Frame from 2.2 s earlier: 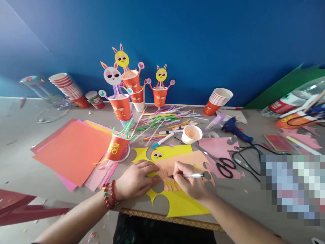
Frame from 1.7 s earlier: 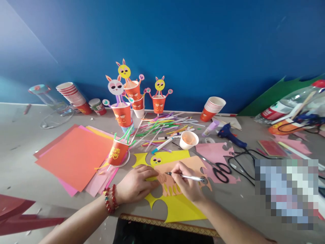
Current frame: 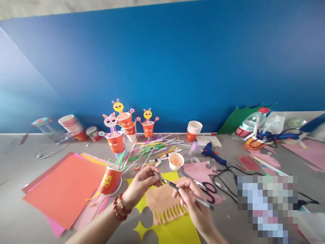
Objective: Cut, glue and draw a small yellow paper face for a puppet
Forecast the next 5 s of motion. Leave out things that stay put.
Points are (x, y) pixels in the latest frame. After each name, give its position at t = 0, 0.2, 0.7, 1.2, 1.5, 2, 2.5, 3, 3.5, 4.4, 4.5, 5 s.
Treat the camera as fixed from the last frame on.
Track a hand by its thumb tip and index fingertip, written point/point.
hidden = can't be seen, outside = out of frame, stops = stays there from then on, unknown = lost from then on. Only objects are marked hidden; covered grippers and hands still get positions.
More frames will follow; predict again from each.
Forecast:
black and grey pen: (187, 192) (185, 194) (186, 203) (165, 181) (162, 175) (160, 167) stops
white marker with purple tip: hidden hidden hidden hidden hidden hidden hidden hidden hidden (185, 186) (184, 191) (173, 198)
left hand: (159, 176)/(159, 172) (161, 180)/(160, 178) (167, 203)/(163, 206) (150, 181)/(151, 182) (144, 167)/(144, 169) (158, 165)/(157, 168) (154, 161)/(155, 163) (155, 157)/(159, 158) unknown
right hand: (180, 187)/(178, 192) (177, 189)/(175, 194) (178, 194)/(176, 201) (172, 179)/(170, 177) (177, 183)/(176, 188) (174, 185)/(176, 194) (173, 187)/(174, 195) (172, 187)/(174, 195) (173, 187)/(173, 194) (169, 186)/(171, 195) (169, 188)/(171, 199) (163, 197)/(163, 200)

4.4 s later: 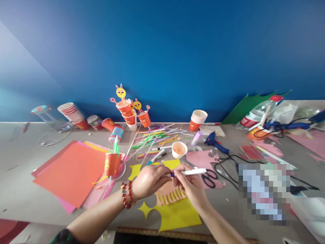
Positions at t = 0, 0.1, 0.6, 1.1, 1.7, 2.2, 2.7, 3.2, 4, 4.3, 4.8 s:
white marker with purple tip: (189, 172) (188, 177) (176, 183) (170, 186) stops
left hand: (171, 177)/(173, 176) (168, 181)/(169, 183) (146, 188)/(149, 186) (148, 189)/(155, 188) (147, 189)/(154, 189) stops
right hand: (173, 172)/(174, 180) (173, 174)/(175, 183) (166, 182)/(166, 185) (161, 184)/(164, 190) stops

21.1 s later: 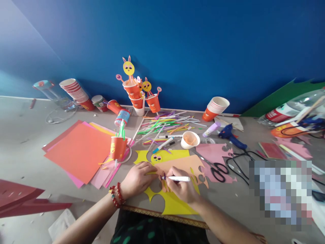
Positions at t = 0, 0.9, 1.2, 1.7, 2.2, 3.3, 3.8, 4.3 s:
white marker with purple tip: (177, 178) (177, 178) (177, 178) (176, 179) (184, 173) (196, 203) (193, 202) (199, 209)
left hand: (153, 175)/(160, 177) (153, 176)/(159, 177) (153, 175)/(159, 177) (153, 175)/(159, 177) (152, 176)/(160, 176) (173, 199)/(185, 181) (176, 205)/(185, 199) (172, 177)/(182, 189)
right hand: (168, 175)/(171, 182) (168, 176)/(171, 183) (168, 176)/(171, 183) (168, 177)/(171, 183) (174, 170)/(174, 175) (180, 198)/(183, 204) (182, 199)/(181, 204) (191, 197)/(176, 206)

